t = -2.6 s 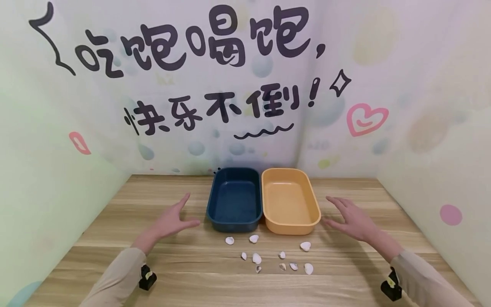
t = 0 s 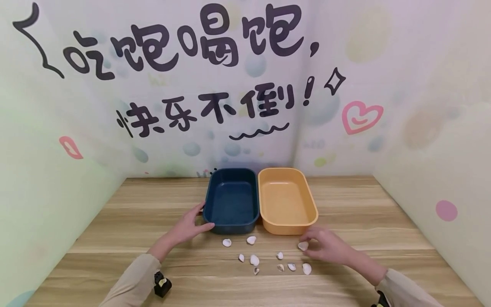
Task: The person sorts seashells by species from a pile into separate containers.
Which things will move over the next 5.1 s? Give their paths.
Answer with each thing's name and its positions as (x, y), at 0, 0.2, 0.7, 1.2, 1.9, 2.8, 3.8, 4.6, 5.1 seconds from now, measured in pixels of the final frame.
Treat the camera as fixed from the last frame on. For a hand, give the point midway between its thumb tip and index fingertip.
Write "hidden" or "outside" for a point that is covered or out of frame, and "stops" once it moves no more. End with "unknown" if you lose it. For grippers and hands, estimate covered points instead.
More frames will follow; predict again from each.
white ribbed seashell: (303, 246) (303, 247) (301, 244) (299, 244) (283, 232) (256, 210) (242, 197) (232, 215) (232, 215)
right hand: (300, 247) (301, 248) (299, 245) (298, 244) (282, 233) (255, 210) (241, 197) (243, 191) (248, 192)

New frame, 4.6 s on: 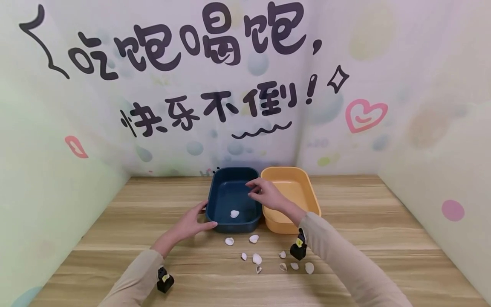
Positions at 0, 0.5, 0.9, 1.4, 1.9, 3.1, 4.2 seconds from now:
right hand: (246, 190) (251, 191) (258, 194) (269, 204) (281, 221) (305, 268) (305, 267)

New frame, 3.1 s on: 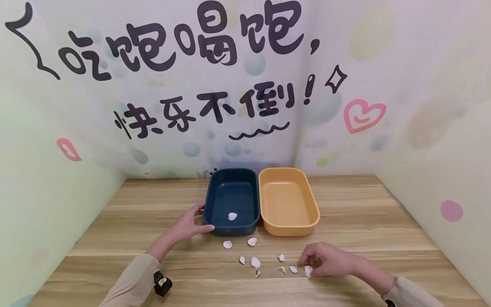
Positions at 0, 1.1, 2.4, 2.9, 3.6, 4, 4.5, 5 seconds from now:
white oval seashell: (308, 271) (306, 269) (272, 247) (260, 228) (253, 206) (251, 203) (244, 211) (244, 211)
right hand: (304, 271) (304, 270) (270, 248) (257, 229) (250, 207) (249, 202) (245, 191) (247, 195)

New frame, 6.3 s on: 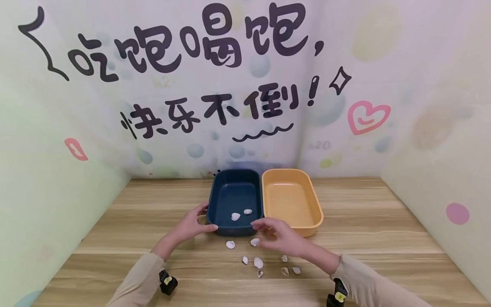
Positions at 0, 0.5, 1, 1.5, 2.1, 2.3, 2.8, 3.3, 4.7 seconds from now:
white rounded seashell: (255, 242) (255, 242) (255, 242) (254, 249) (257, 247) (258, 247) (257, 248) (253, 242) (246, 199)
right hand: (253, 234) (252, 244) (251, 248) (253, 250) (256, 247) (256, 246) (256, 246) (251, 241) (244, 199)

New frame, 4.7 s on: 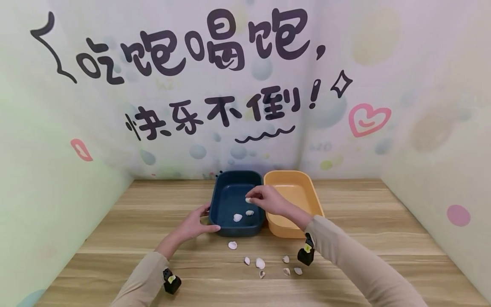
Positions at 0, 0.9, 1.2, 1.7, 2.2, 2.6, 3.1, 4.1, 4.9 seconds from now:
white rounded seashell: (249, 200) (235, 201) stops
right hand: (246, 199) (250, 196) (252, 199) (252, 206) (254, 217) (253, 227) (253, 239) (254, 263) (258, 258)

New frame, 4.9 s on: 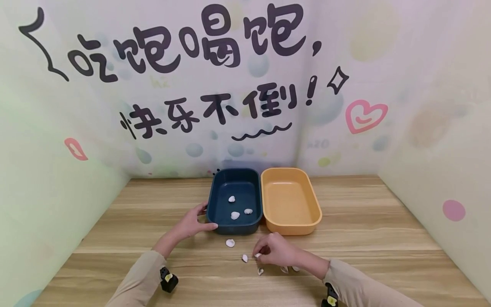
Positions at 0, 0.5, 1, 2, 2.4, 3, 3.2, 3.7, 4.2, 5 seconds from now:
white fan-shaped seashell: (258, 256) (258, 249) (256, 241) (249, 219) (248, 212) (245, 206) (245, 205) (247, 201) stops
right hand: (254, 257) (255, 249) (254, 240) (247, 219) (246, 212) (244, 207) (244, 205) (244, 192) (248, 196) (246, 207)

